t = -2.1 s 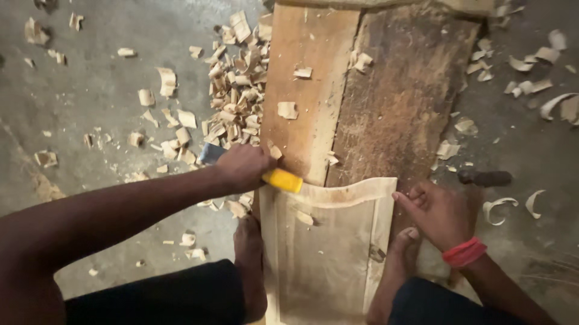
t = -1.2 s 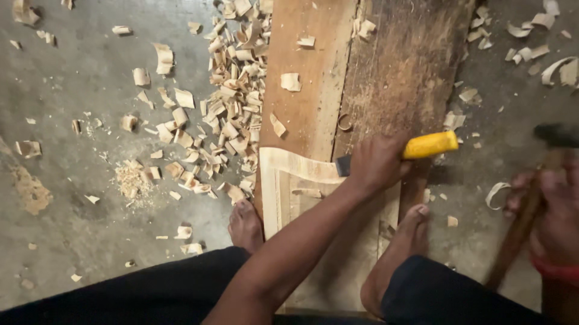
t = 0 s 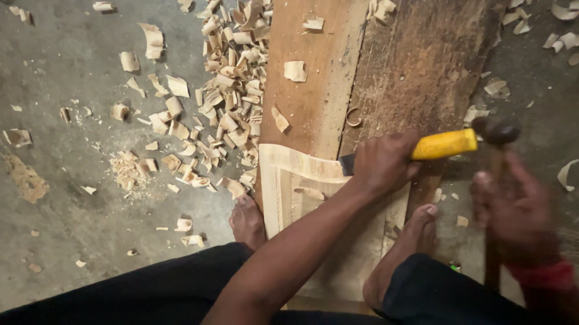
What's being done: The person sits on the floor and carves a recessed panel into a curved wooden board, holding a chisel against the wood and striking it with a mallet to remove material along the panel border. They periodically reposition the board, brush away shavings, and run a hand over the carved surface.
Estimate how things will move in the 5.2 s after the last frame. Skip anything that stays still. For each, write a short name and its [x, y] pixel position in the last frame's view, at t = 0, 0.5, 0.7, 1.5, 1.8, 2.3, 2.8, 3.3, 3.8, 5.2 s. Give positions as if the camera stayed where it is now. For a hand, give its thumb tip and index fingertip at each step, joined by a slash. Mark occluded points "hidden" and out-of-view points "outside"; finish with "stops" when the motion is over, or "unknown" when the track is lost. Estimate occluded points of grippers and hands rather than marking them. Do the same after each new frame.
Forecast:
yellow-handled chisel: [418, 149] [415, 149] [412, 150] [403, 150] [401, 151] [397, 152] [390, 154] [431, 179] [393, 144] [384, 141]
wooden-handled hammer: [495, 194] [532, 183] [498, 205] [513, 194] [486, 204] [477, 203] [487, 198] [501, 199] [519, 183] [481, 169]
left hand: [421, 161]/[416, 143] [418, 159]/[409, 146] [415, 159]/[406, 144] [407, 157]/[395, 147] [404, 160]/[395, 147] [399, 159]/[390, 147] [391, 164]/[384, 150] [428, 190]/[426, 168] [399, 150]/[387, 139] [386, 150]/[376, 136]
right hand: [483, 174]/[483, 170] [524, 168]/[516, 164] [492, 173]/[487, 180] [529, 163]/[501, 173] [492, 169]/[478, 177] [489, 169]/[468, 167] [494, 170]/[472, 153] [520, 171]/[495, 162] [537, 163]/[500, 162] [490, 151]/[467, 152]

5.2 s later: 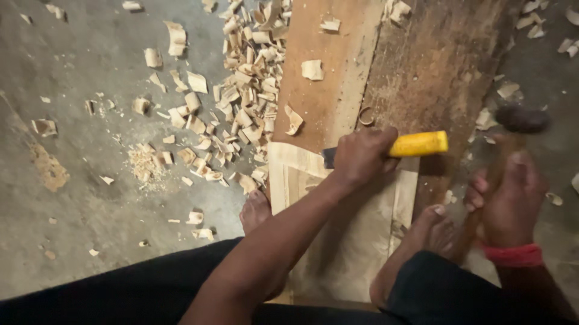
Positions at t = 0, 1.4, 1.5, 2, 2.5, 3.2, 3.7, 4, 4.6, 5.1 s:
yellow-handled chisel: [396, 146] [372, 146] [363, 136] [268, 140] [223, 152] [226, 149] [233, 143] [268, 130] [357, 219] [427, 153]
wooden-handled hammer: [493, 176] [450, 181] [462, 160] [467, 118] [467, 118] [467, 118] [467, 118] [467, 118] [475, 128] [547, 231]
curved pale wooden board: [338, 227] [338, 227] [338, 227] [340, 232] [348, 242] [357, 234] [357, 227] [345, 226] stops
left hand: [398, 155]/[388, 141] [380, 153]/[372, 142] [373, 152]/[363, 136] [279, 159]/[268, 147] [248, 181]/[244, 167] [254, 180]/[249, 166] [260, 168]/[253, 158] [283, 141]/[277, 134] [349, 218]/[368, 202] [425, 160]/[423, 146]
right hand: [503, 159]/[479, 160] [444, 163]/[438, 151] [453, 152]/[458, 130] [411, 166]/[419, 142] [436, 212]/[442, 199] [459, 203]/[463, 190] [452, 188]/[456, 177] [425, 167]/[429, 160] [451, 121]/[475, 114] [562, 195]/[551, 212]

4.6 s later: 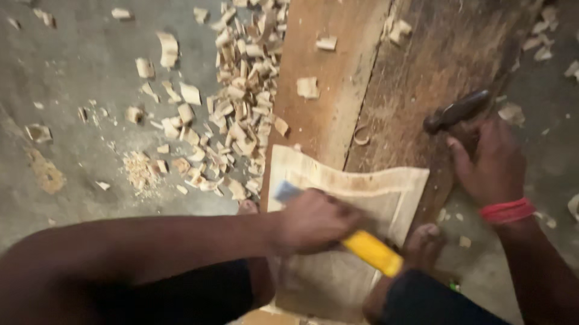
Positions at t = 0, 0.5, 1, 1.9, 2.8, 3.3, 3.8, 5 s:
yellow-handled chisel: [348, 238] [422, 174] [414, 172] [408, 172] [402, 169] [398, 169] [396, 167] [384, 169]
wooden-handled hammer: [473, 149] [539, 256] [486, 234] [483, 231] [487, 220] [474, 222] [464, 223] [450, 222]
left hand: [340, 237]/[360, 221] [420, 180]/[419, 166] [415, 179]/[412, 166] [407, 179]/[403, 168] [400, 176]/[396, 165] [400, 176]/[395, 165] [395, 175]/[391, 165] [385, 174]/[381, 165]
right hand: [449, 139]/[475, 133] [558, 220]/[545, 236] [484, 208]/[482, 198] [477, 200]/[468, 192] [485, 195]/[474, 189] [472, 193]/[462, 191] [466, 193]/[456, 188] [457, 195]/[450, 186]

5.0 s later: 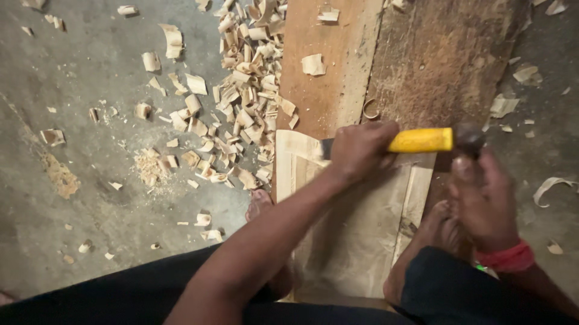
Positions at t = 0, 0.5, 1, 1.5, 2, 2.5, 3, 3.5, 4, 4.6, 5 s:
yellow-handled chisel: [395, 142] [393, 136] [388, 135] [384, 135] [381, 134] [378, 131] [391, 139] [386, 125] [379, 122] [372, 127] [370, 126]
wooden-handled hammer: [470, 190] [482, 183] [491, 169] [469, 182] [459, 177] [493, 162] [522, 175] [506, 163] [453, 164] [444, 167] [464, 163]
left hand: [396, 147]/[391, 138] [392, 142]/[388, 132] [387, 142]/[380, 132] [385, 145]/[378, 134] [383, 142]/[380, 132] [376, 140]/[372, 128] [392, 146]/[387, 131] [387, 133]/[379, 121] [385, 133]/[371, 119] [375, 137]/[374, 117] [374, 137]/[367, 121]
right hand: [476, 160]/[468, 153] [474, 149]/[464, 144] [468, 142]/[458, 142] [465, 148]/[455, 148] [465, 144]/[466, 145] [475, 129]/[459, 139] [560, 127]/[530, 129] [535, 123]/[507, 129] [459, 124]/[443, 134] [450, 134]/[445, 137] [461, 118]/[441, 134]

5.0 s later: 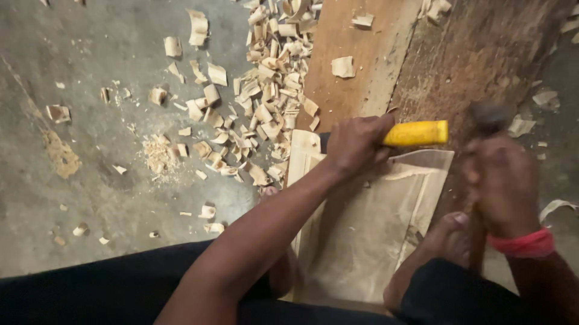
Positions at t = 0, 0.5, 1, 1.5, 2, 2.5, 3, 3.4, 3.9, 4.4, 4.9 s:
yellow-handled chisel: [390, 135] [385, 135] [380, 131] [381, 131] [377, 130] [373, 127] [368, 126] [365, 124] [334, 110] [302, 199] [395, 246]
wooden-handled hammer: [484, 181] [465, 184] [453, 174] [474, 172] [481, 166] [475, 160] [461, 160] [442, 164] [498, 182] [502, 242] [504, 239]
left hand: [393, 147]/[388, 130] [392, 147]/[380, 133] [394, 148]/[377, 130] [385, 142]/[376, 128] [382, 140]/[371, 129] [379, 137]/[366, 126] [371, 133]/[364, 123] [367, 131]/[361, 121] [335, 117]/[333, 103] [305, 199]/[306, 185] [393, 242]/[407, 224]
right hand: [487, 137]/[462, 151] [473, 144]/[453, 160] [463, 134]/[442, 153] [488, 132]/[460, 151] [476, 128]/[456, 149] [454, 130]/[443, 144] [453, 124]/[437, 144] [439, 128]/[432, 146] [485, 153]/[487, 152] [483, 228]/[494, 229] [488, 221]/[509, 223]

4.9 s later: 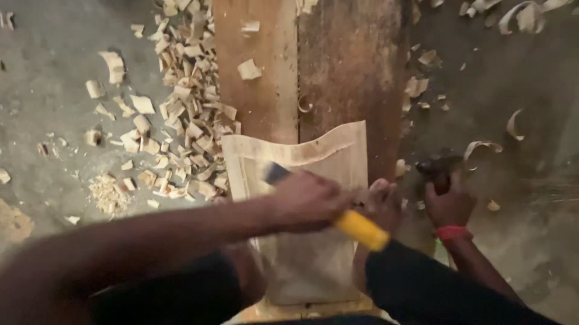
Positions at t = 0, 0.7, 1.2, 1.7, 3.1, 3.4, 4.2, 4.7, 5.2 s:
yellow-handled chisel: [337, 217] [440, 131] [438, 121] [433, 123] [428, 122] [425, 119] [417, 114] [408, 114] [403, 110]
wooden-handled hammer: [442, 188] [491, 190] [524, 176] [491, 177] [506, 172] [499, 169] [472, 168] [486, 150] [473, 159]
left hand: [334, 213]/[342, 194] [442, 138]/[436, 122] [442, 129]/[435, 113] [438, 133]/[430, 116] [432, 131]/[427, 114] [432, 129]/[421, 113] [423, 123]/[415, 107] [414, 128]/[402, 109] [409, 121]/[402, 98]
right hand: [425, 175]/[443, 173] [489, 164]/[486, 148] [514, 147]/[527, 129] [484, 151]/[492, 137] [484, 149]/[487, 144] [478, 144]/[488, 137] [479, 138]/[483, 133] [461, 137]/[470, 129] [453, 136]/[458, 129]

